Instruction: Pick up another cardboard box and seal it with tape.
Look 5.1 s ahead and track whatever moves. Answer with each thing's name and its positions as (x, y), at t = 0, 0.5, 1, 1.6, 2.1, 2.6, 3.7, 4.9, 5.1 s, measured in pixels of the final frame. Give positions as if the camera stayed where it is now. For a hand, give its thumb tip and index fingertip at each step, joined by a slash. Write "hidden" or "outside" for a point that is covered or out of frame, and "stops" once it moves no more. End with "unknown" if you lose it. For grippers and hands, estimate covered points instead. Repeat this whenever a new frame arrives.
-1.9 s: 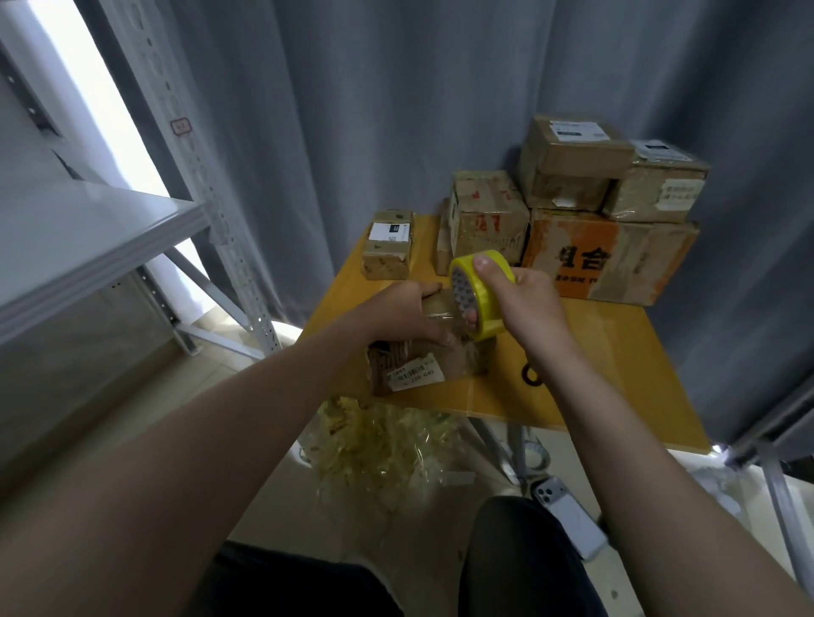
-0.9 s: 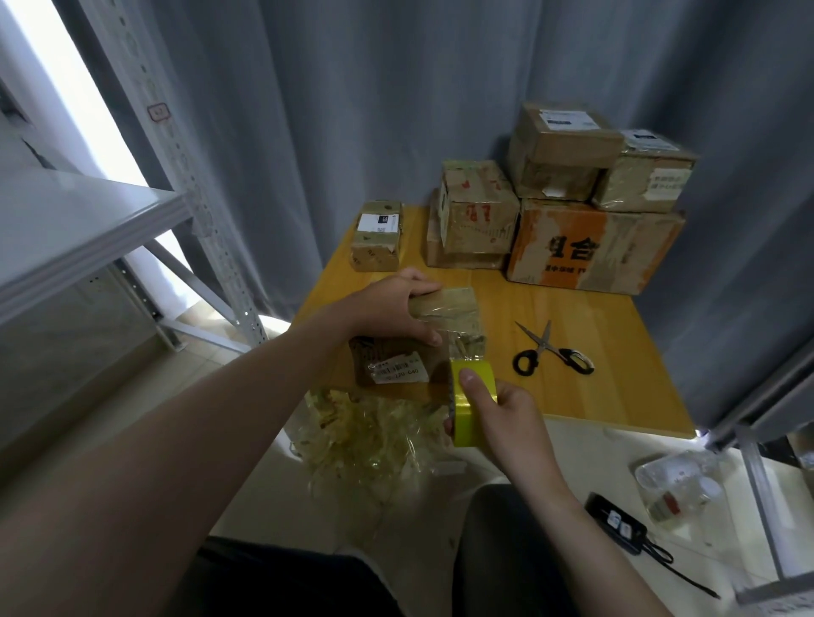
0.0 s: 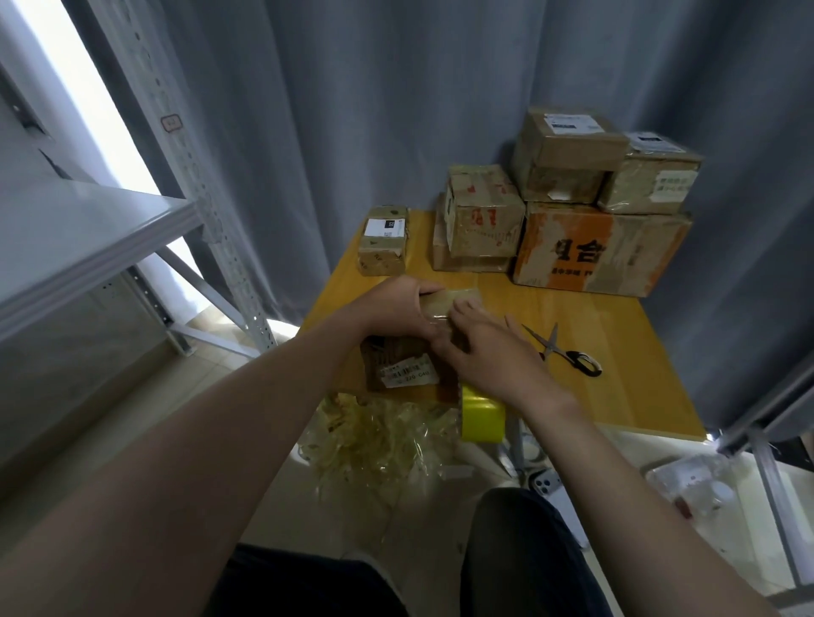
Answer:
small cardboard box with white label and red mark: (422, 342) (424, 364) (419, 354) (428, 345) (423, 345) (420, 338) (422, 346) (434, 356) (434, 356)
yellow tape roll: (482, 411) (512, 349) (473, 292) (480, 426) (480, 424) (480, 424) (469, 440) (468, 450) (463, 452)
black-handled scissors: (562, 352) (562, 352) (562, 352) (562, 352) (562, 352) (562, 352) (562, 352) (555, 379) (573, 396)
left hand: (448, 340)/(446, 288) (447, 329)/(427, 341) (463, 367)/(444, 316) (457, 365)/(448, 301) (457, 357)/(447, 293) (454, 361)/(451, 298) (478, 384)/(484, 396) (478, 402)/(481, 410) (477, 405)/(477, 414)
right hand: (436, 335)/(450, 299) (506, 331)/(501, 348) (474, 269)/(462, 304) (490, 387)/(477, 430) (434, 343)/(446, 319) (450, 330)/(448, 299) (460, 342)/(451, 312) (535, 378)/(554, 369) (553, 392)/(587, 397)

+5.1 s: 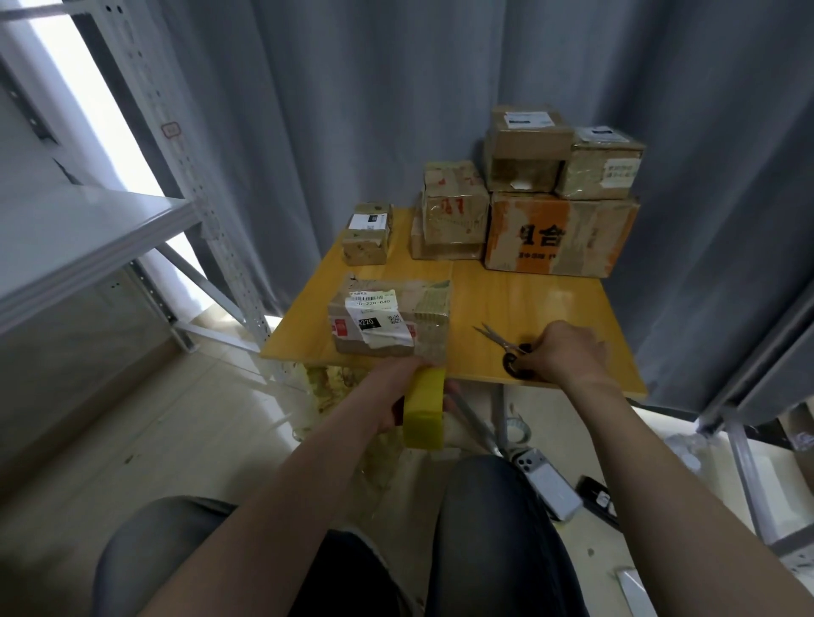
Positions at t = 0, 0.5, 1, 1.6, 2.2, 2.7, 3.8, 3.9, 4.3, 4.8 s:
small cardboard box with white label and red mark: (390, 318) (390, 318) (390, 318) (390, 318) (390, 318) (404, 320) stops
yellow tape roll: (424, 407) (421, 408) (414, 405) (408, 415) (398, 408) (381, 390) (374, 402) (373, 400) (370, 391) (374, 393)
black-handled scissors: (513, 350) (504, 370) (472, 355) (514, 356) (521, 329) stops
left hand: (437, 366)/(439, 376) (437, 362)/(440, 373) (433, 363)/(438, 372) (431, 376)/(433, 386) (425, 364)/(425, 373) (401, 345)/(406, 343) (385, 349)/(396, 355) (380, 347)/(392, 355) (375, 337)/(386, 349) (379, 343)/(390, 354)
right hand: (511, 359)/(541, 362) (503, 393)/(510, 396) (473, 371)/(477, 368) (527, 366)/(498, 359) (451, 294)/(439, 291) (444, 327)/(430, 287) (384, 216)/(385, 219) (379, 226)/(382, 229) (363, 255)/(368, 258) (378, 271)/(405, 250)

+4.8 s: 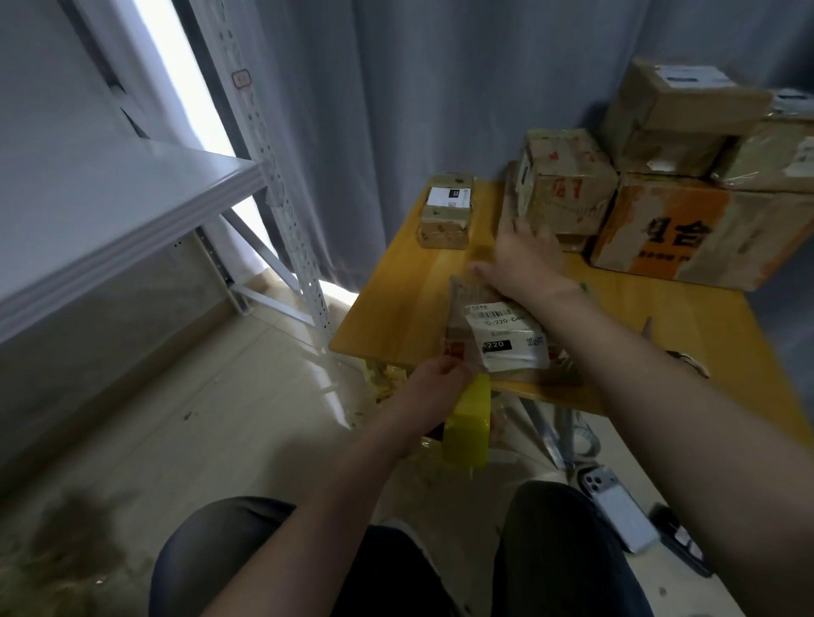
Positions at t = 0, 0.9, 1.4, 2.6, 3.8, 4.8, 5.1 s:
small cardboard box with white label and red mark: (511, 331) (512, 335) (519, 335) (531, 336) (540, 342) (533, 340) (531, 332)
yellow tape roll: (467, 420) (469, 419) (470, 421) (477, 419) (512, 423) (517, 463) (526, 442)
left hand: (478, 360)/(484, 370) (477, 363)/(487, 377) (482, 363)/(493, 375) (479, 357)/(487, 368) (482, 371)/(439, 343) (487, 405)/(487, 324) (494, 398)/(468, 298)
right hand: (470, 264)/(502, 240) (444, 275)/(489, 299) (453, 329)/(463, 321) (443, 334)/(458, 315) (513, 389)/(509, 403) (525, 428)/(513, 461) (532, 393)/(519, 432)

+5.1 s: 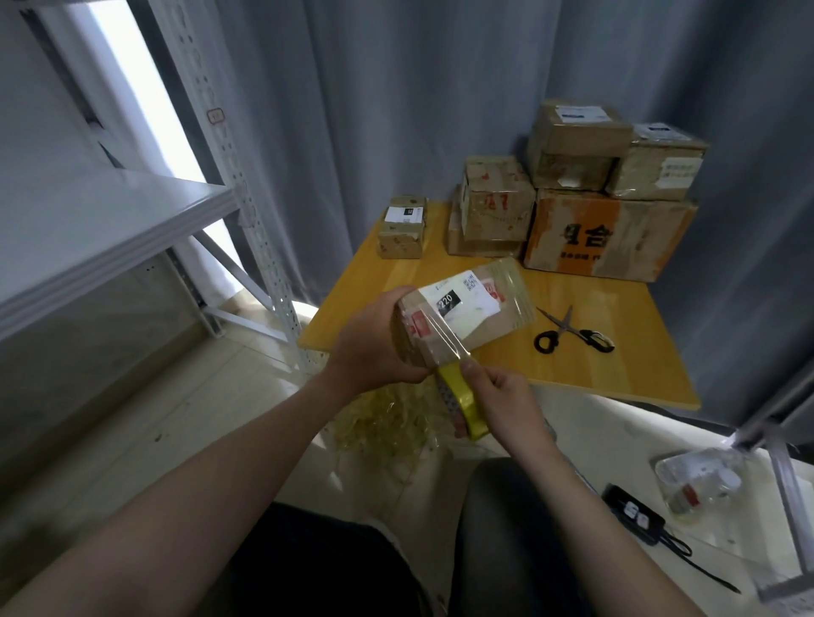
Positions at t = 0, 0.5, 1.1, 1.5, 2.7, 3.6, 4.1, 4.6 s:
small cardboard box with white label and red mark: (463, 312) (446, 303) (450, 301) (453, 311) (467, 300) (464, 300) (449, 303) (434, 318)
yellow tape roll: (462, 399) (460, 360) (458, 365) (463, 319) (483, 365) (472, 364) (446, 290) (415, 270)
left hand: (437, 368)/(413, 288) (426, 348)/(400, 283) (420, 339)/(447, 315) (419, 303)/(439, 297) (457, 343)/(422, 270) (440, 340)/(470, 313) (408, 290)/(422, 282) (436, 325)/(393, 280)
right hand: (464, 358)/(457, 393) (460, 325)/(453, 342) (455, 330)/(448, 346) (477, 301)/(465, 297) (473, 327)/(475, 368) (464, 324)/(463, 355) (455, 272)/(450, 278) (415, 234)/(431, 281)

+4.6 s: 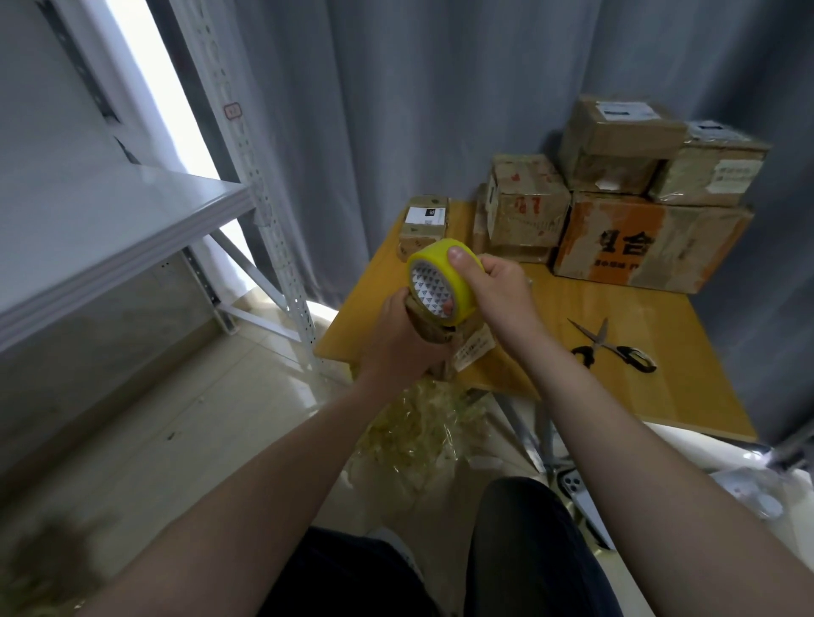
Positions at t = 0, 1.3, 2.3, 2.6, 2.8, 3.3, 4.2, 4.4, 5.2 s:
small cardboard box with white label and red mark: (460, 331) (482, 304) (459, 310) (456, 320) (459, 304) (465, 306) (477, 309) (482, 313) (493, 309)
yellow tape roll: (444, 282) (486, 377) (435, 275) (435, 273) (466, 321) (477, 357) (474, 370) (465, 367) (458, 363)
left hand: (463, 339)/(417, 289) (442, 356)/(469, 325) (451, 341)/(415, 284) (451, 336)/(412, 294) (451, 339)/(407, 289) (447, 342)/(410, 288) (436, 345)/(417, 284) (445, 340)/(438, 286) (454, 273)/(442, 280)
right hand: (447, 244)/(460, 293) (472, 328)/(493, 366) (441, 259)/(436, 274) (433, 232)/(447, 279) (454, 269)/(474, 314) (468, 314)/(482, 358) (464, 337)/(458, 364) (452, 332)/(442, 347) (457, 331)/(447, 349)

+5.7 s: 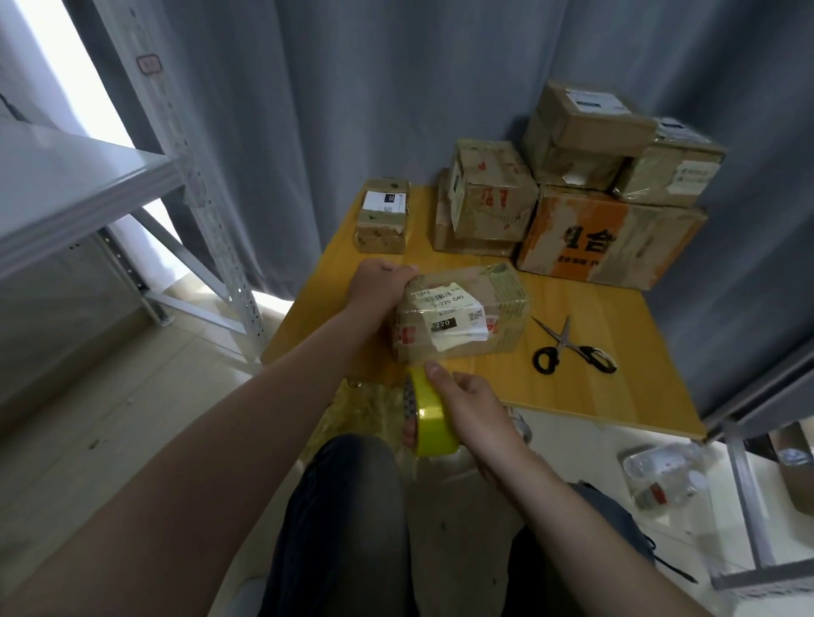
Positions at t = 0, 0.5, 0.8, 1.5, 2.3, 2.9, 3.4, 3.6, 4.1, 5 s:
yellow tape roll: (430, 411) (436, 418) (440, 415) (424, 404) (414, 407) (415, 411) (409, 415) (407, 415) (410, 413) (345, 330)
black-handled scissors: (568, 349) (568, 349) (567, 349) (557, 342) (492, 331) (470, 359) (490, 366) (527, 375) (562, 364) (562, 364)
left hand: (415, 263)/(407, 277) (424, 367)/(414, 380) (434, 368)/(432, 370) (447, 362)/(442, 348) (429, 359)/(429, 365) (430, 364)/(432, 369) (430, 366)/(432, 368) (429, 367)/(429, 368) (428, 365)/(428, 366) (340, 282)/(348, 287)
right hand: (423, 354)/(420, 395) (427, 361)/(435, 409) (565, 339)/(603, 353) (535, 359)/(572, 356) (513, 356)/(488, 344) (488, 378)/(474, 366) (490, 395)/(486, 369) (527, 408)/(528, 369) (522, 285)/(525, 302) (429, 337)/(413, 293)

